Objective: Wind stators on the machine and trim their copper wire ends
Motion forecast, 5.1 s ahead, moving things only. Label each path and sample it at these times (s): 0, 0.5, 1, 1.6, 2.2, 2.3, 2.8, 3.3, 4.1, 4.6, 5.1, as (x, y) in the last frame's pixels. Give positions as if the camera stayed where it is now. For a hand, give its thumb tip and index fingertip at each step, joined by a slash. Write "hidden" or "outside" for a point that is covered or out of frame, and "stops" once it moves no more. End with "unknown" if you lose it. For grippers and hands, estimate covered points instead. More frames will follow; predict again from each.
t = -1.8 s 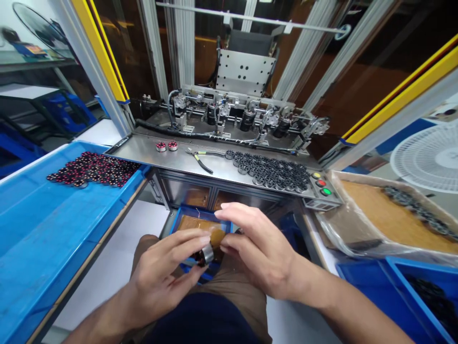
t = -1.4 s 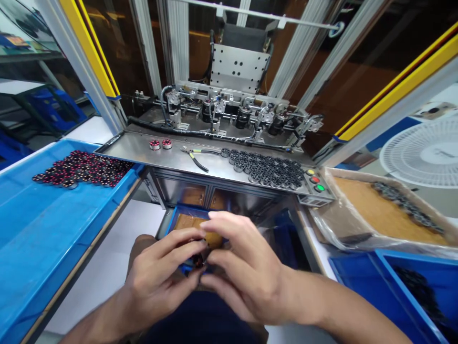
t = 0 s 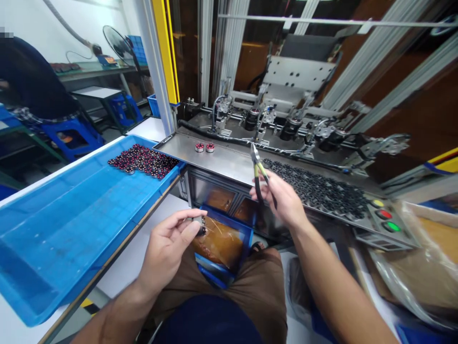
wound stator with red coils: (199, 226) (227, 236) (227, 239) (226, 243) (228, 246) (229, 247) (229, 252) (226, 245) (228, 250) stops
green and black wire cutters: (259, 173) (252, 282) (247, 282) (246, 279) (246, 276) (246, 276) (248, 274) (263, 266) (266, 297) (263, 292) (262, 288)
left hand: (197, 226)/(200, 213) (228, 246)/(231, 222) (229, 251)/(232, 226) (221, 248)/(227, 235) (222, 252)/(230, 239) (223, 253)/(232, 240) (223, 259)/(233, 245) (220, 256)/(225, 230) (217, 256)/(229, 239) (214, 257)/(226, 239) (211, 261)/(220, 239)
right hand: (264, 181)/(251, 173) (242, 303)/(244, 256) (241, 295)/(237, 256) (242, 299)/(238, 251) (244, 294)/(240, 247) (243, 294)/(241, 246) (245, 289)/(239, 246) (262, 286)/(252, 243) outside/(254, 270) (271, 338)/(251, 267) (265, 328)/(244, 267)

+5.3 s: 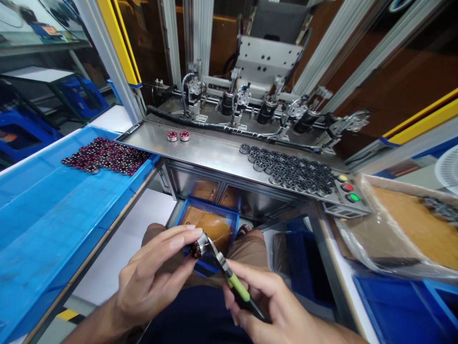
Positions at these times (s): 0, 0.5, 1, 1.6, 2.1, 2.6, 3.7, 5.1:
wound stator with red coils: (200, 246) (195, 247) (133, 235) (99, 175) (94, 165) hidden hidden hidden
green and black wire cutters: (234, 281) (247, 259) (234, 200) (210, 143) (209, 143) (210, 145) (213, 150) (213, 150)
wound stator with red coils: (172, 136) (172, 136) (172, 136) (172, 136) (172, 136) (172, 136) (210, 261) (206, 251)
left hand: (187, 258)/(185, 237) (189, 248)/(201, 241) (127, 244)/(122, 220) (105, 171)/(102, 167) (107, 159)/(100, 153) (178, 129)/(176, 125) (211, 274)/(190, 218) (207, 270)/(196, 217)
right hand: (236, 313)/(211, 286) (245, 288)/(231, 241) (232, 214)/(227, 185) (209, 147)/(212, 141) (209, 148)/(212, 143) (208, 150)/(212, 144) (250, 282)/(252, 278) (218, 287)/(227, 291)

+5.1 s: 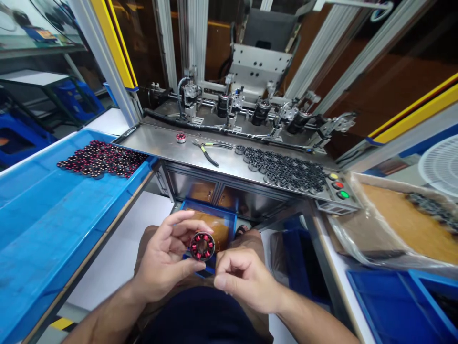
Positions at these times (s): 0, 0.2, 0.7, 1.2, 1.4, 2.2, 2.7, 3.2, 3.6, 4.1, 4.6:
wound stator with red coils: (203, 247) (204, 246) (206, 243) (205, 257) (202, 254) (196, 248) (199, 254) (199, 253) (199, 255) (210, 263) (206, 258)
left hand: (204, 265)/(192, 214) (204, 262)/(194, 217) (205, 261)/(208, 228) (207, 267)/(207, 241) (205, 265)/(205, 240) (207, 260)/(202, 235) (204, 264)/(204, 239) (206, 265)/(207, 238) (204, 262)/(204, 236) (213, 286)/(220, 250) (216, 274)/(207, 241)
right hand: (215, 281)/(224, 285) (224, 278)/(229, 257) (225, 248)/(230, 256) (217, 262)/(221, 259) (223, 245)/(223, 256) (216, 257)/(217, 249) (219, 251)/(218, 259) (220, 256)/(217, 246) (220, 269)/(218, 269) (221, 298)/(215, 278) (232, 271)/(226, 263)

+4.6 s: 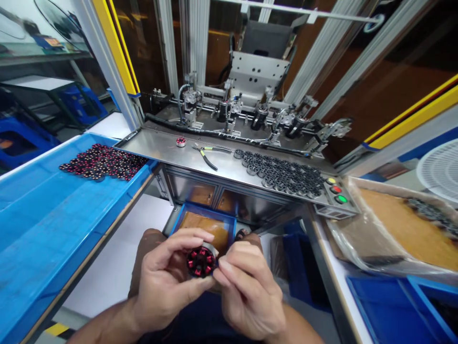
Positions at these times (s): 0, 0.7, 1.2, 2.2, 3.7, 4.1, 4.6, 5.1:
wound stator with red coils: (202, 261) (207, 248) (209, 249) (211, 256) (204, 267) (191, 251) (193, 237) (201, 247)
left hand: (211, 277)/(202, 244) (197, 256)/(211, 238) (191, 265)/(198, 250) (209, 271)/(204, 247) (189, 237)/(212, 255) (174, 271)/(181, 233) (188, 259)/(191, 229) (196, 243)/(218, 255)
right hand: (226, 273)/(220, 266) (224, 254)/(219, 258) (227, 245)/(224, 258) (222, 244)/(222, 260) (225, 256)/(212, 267) (220, 240)/(213, 248) (220, 240)/(211, 250) (220, 249)/(215, 255)

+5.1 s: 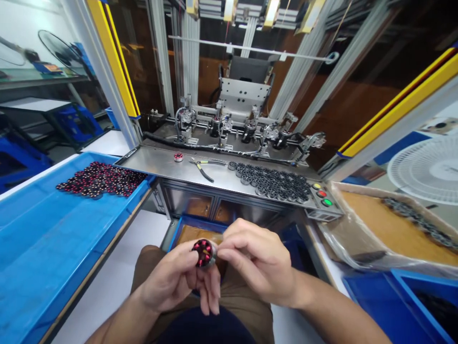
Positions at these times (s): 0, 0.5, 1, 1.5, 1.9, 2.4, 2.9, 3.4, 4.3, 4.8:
wound stator with red coils: (205, 253) (207, 251) (201, 238) (207, 251) (213, 253) (211, 248) (208, 252) (197, 264) (156, 243) (154, 247)
left hand: (200, 250)/(221, 260) (205, 269)/(201, 242) (201, 254)/(194, 236) (205, 270)/(201, 247) (212, 272)/(212, 241) (211, 264)/(212, 237) (201, 263)/(210, 241) (193, 277)/(203, 259) (151, 246)/(153, 235) (144, 244)/(148, 238)
right hand: (223, 251)/(218, 257) (225, 241)/(222, 252) (214, 250)/(215, 265) (221, 250)/(198, 256) (217, 263)/(218, 241) (223, 254)/(222, 262) (220, 283)/(226, 264) (233, 253)/(228, 248) (198, 176)/(202, 159) (204, 168)/(207, 167)

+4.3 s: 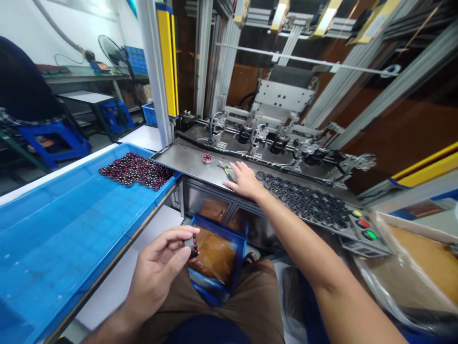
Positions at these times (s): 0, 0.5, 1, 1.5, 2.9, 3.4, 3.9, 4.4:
green and black wire cutters: (228, 171) (235, 172) (241, 283) (247, 298) (242, 303) (242, 301) (250, 280) (262, 308)
wound stator with red coils: (191, 246) (189, 249) (204, 243) (226, 255) (222, 262) (224, 267) (222, 265) (220, 264)
left hand: (186, 247)/(189, 236) (181, 245)/(184, 238) (206, 253)/(203, 230) (226, 266)/(227, 242) (218, 272)/(226, 262) (217, 278)/(228, 267) (215, 279)/(226, 269) (214, 271)/(225, 258)
right hand: (226, 181)/(231, 165) (234, 175)/(235, 174) (241, 293)/(230, 274) (251, 324)/(243, 272) (249, 325)/(239, 272) (250, 327)/(237, 273) (255, 306)/(245, 259) (275, 337)/(256, 278)

